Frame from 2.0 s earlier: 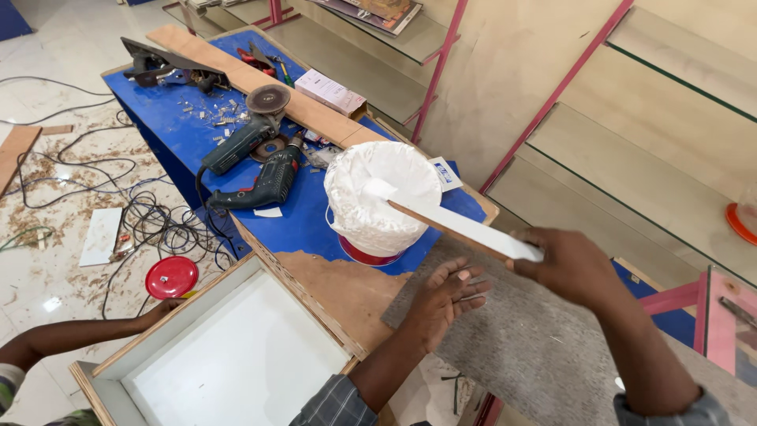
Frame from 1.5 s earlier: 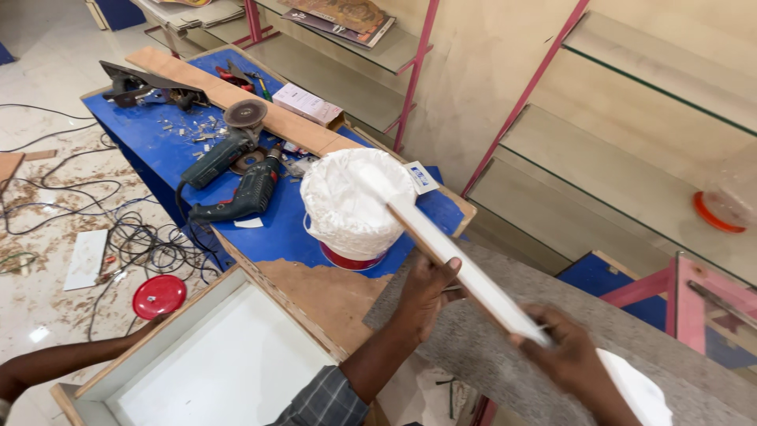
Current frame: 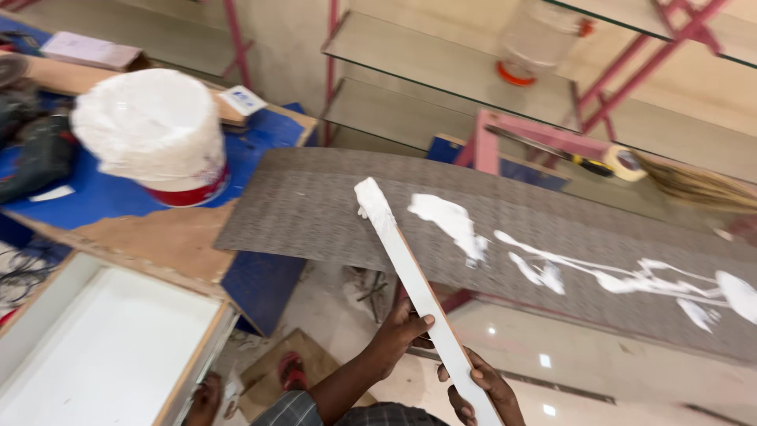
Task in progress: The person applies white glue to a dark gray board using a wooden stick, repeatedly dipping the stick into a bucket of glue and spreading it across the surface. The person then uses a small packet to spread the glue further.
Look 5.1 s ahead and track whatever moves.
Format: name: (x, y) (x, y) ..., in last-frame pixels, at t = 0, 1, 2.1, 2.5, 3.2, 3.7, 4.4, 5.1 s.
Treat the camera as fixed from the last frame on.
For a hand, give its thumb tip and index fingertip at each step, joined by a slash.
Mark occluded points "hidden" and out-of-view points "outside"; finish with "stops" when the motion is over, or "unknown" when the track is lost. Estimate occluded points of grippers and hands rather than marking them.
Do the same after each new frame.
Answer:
flat wooden stick with white face: (426, 305) (585, 315) (604, 339) (603, 343) (592, 303) (340, 141) (171, 98) (265, 166)
left hand: (432, 314)/(432, 306) (580, 327)/(571, 332) (609, 382)/(603, 389) (624, 387)/(613, 391) (624, 363)/(620, 353) (366, 168)/(372, 156) (220, 164)/(241, 159) (259, 164)/(269, 160)
right hand: (476, 366)/(447, 347) (610, 380)/(603, 352) outside/(630, 402) outside/(624, 417) outside/(666, 403) (418, 188)/(421, 146) (181, 75)/(180, 77) (305, 203)/(300, 198)

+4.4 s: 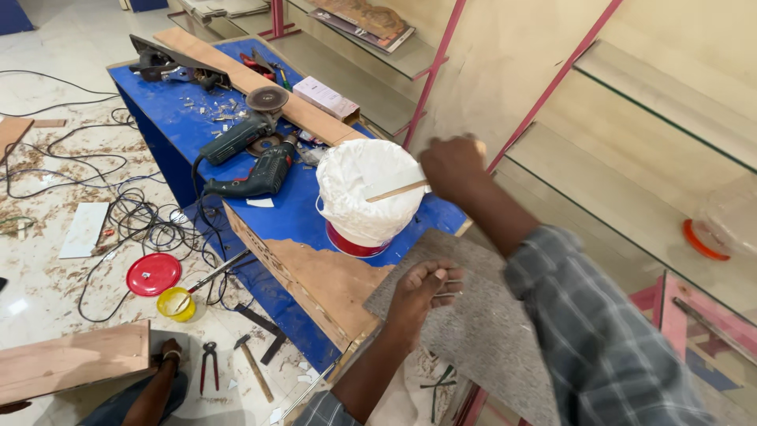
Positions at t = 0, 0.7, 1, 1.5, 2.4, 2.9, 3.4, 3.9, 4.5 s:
flat wooden stick with white face: (414, 186) (466, 278) (453, 250) (444, 260) outside outside outside outside outside
left hand: (442, 271)/(451, 265) (466, 276)/(468, 270) (459, 262)/(455, 252) (454, 268)/(450, 266) outside outside outside outside outside
right hand: (434, 172)/(431, 171) (497, 338)/(482, 320) (478, 345)/(490, 298) (450, 369)/(473, 333) outside outside outside outside outside

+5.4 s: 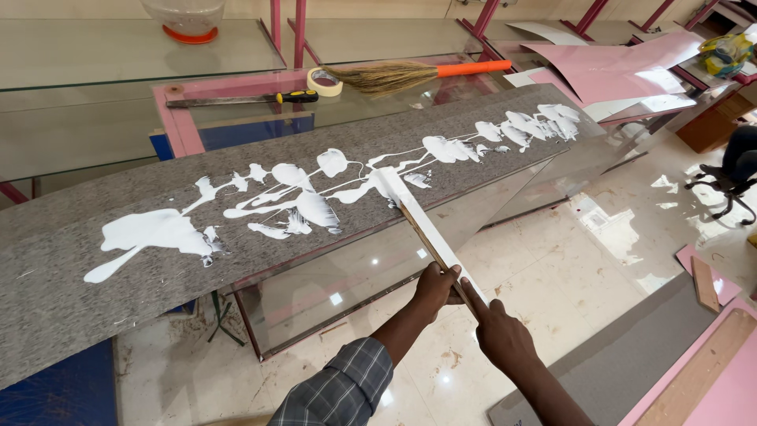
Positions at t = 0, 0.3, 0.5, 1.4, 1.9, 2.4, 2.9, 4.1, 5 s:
flat wooden stick with white face: (433, 240) (445, 239) (448, 256) (99, 362) (120, 347) (151, 333) (170, 310) outside (79, 337)
left hand: (457, 265)/(456, 271) (460, 264)/(463, 266) (452, 263)/(459, 267) (88, 351)/(136, 346) (48, 366)/(101, 351) outside/(29, 342) outside/(31, 343) outside/(25, 362) outside
right hand: (488, 327)/(469, 280) (485, 323)/(469, 278) (471, 327)/(478, 299) (169, 383)/(166, 353) (185, 381)/(202, 357) (232, 395)/(219, 354) (257, 375)/(244, 317) (88, 233)/(50, 202) (135, 334)/(171, 342)

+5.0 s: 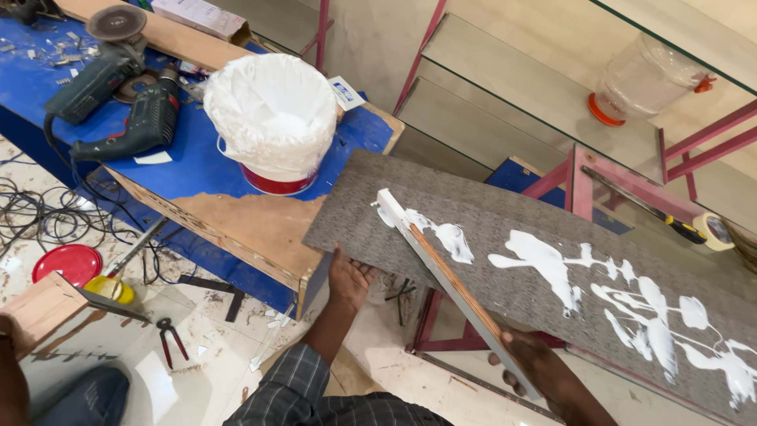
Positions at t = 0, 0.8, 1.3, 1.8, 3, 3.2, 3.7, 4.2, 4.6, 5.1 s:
flat wooden stick with white face: (455, 290) (315, 83) (362, 134) (343, 200) (434, 260) (473, 321) (506, 356) (564, 368) (590, 385) (588, 390)
left hand: (337, 246)/(359, 241) (318, 234)/(332, 247) (326, 190)/(341, 195) (323, 184)/(339, 180) (447, 268)/(440, 253) (477, 324)/(476, 321) (506, 376)/(502, 378) (564, 409)/(562, 405) (593, 408)/(584, 413) (586, 396)/(577, 386)
right hand: (508, 332)/(499, 345) (363, 87)/(361, 67) (423, 172)/(437, 137) (377, 273)/(378, 246) (437, 355)/(440, 338) (490, 407)/(473, 400) outside outside outside outside

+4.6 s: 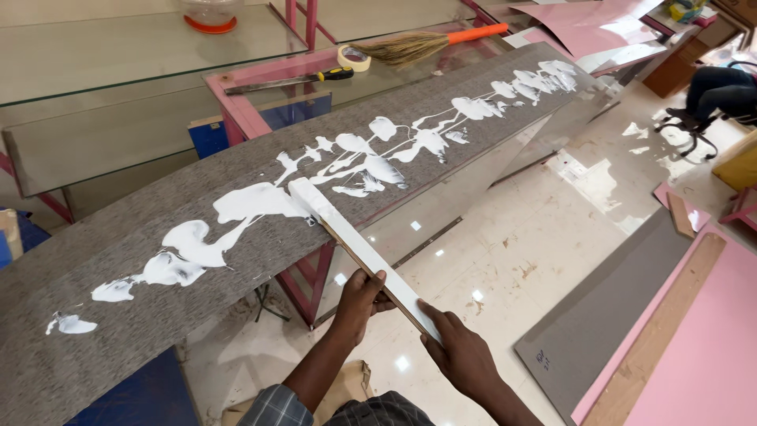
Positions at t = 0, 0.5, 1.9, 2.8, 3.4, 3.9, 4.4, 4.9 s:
flat wooden stick with white face: (369, 260) (363, 270) outside outside (20, 183) outside (44, 217) outside
left hand: (383, 272)/(388, 278) (357, 280)/(357, 274) outside outside outside outside/(7, 295) outside/(38, 235) outside
right hand: (424, 337)/(423, 298) (421, 320)/(394, 322) (63, 382)/(86, 368) (36, 188)/(5, 166) (112, 132)/(82, 111) (77, 196)/(30, 162) (132, 186)/(84, 168) (115, 277)/(58, 250)

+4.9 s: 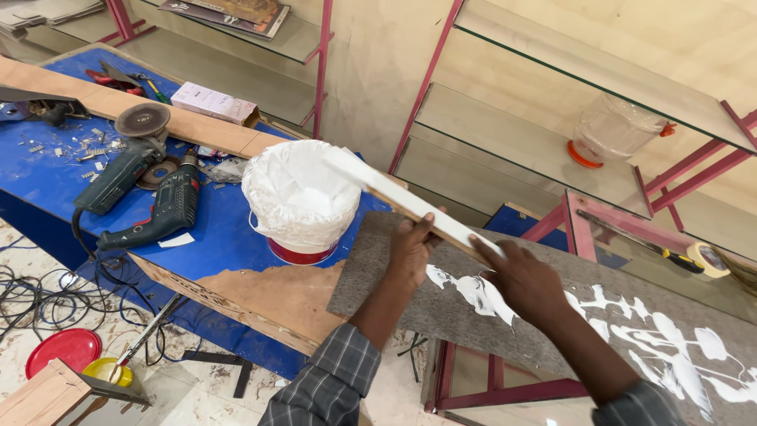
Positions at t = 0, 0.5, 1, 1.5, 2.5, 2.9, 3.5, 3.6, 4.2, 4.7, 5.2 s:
flat wooden stick with white face: (420, 211) (447, 225) (421, 226) (492, 258) (506, 153) (494, 136) (511, 151) (519, 176) (394, 249) (459, 301) (407, 282)
left hand: (432, 216)/(434, 216) (461, 229)/(466, 233) (420, 218)/(422, 216) (479, 248)/(489, 259) (451, 167)/(474, 163) (444, 158)/(471, 153) (454, 184)/(483, 178) (462, 202)/(493, 196) (411, 263)/(409, 261) (465, 316)/(462, 308) (415, 301)/(422, 300)
right hand: (485, 276)/(476, 236) (521, 277)/(503, 241) (472, 279)/(478, 250) (547, 300)/(541, 269) (554, 157)/(536, 135) (550, 130)/(523, 113) (555, 138)/(529, 133) (568, 167)/(549, 154) (452, 309)/(464, 284) (508, 384)/(511, 340) (454, 373)/(457, 322)

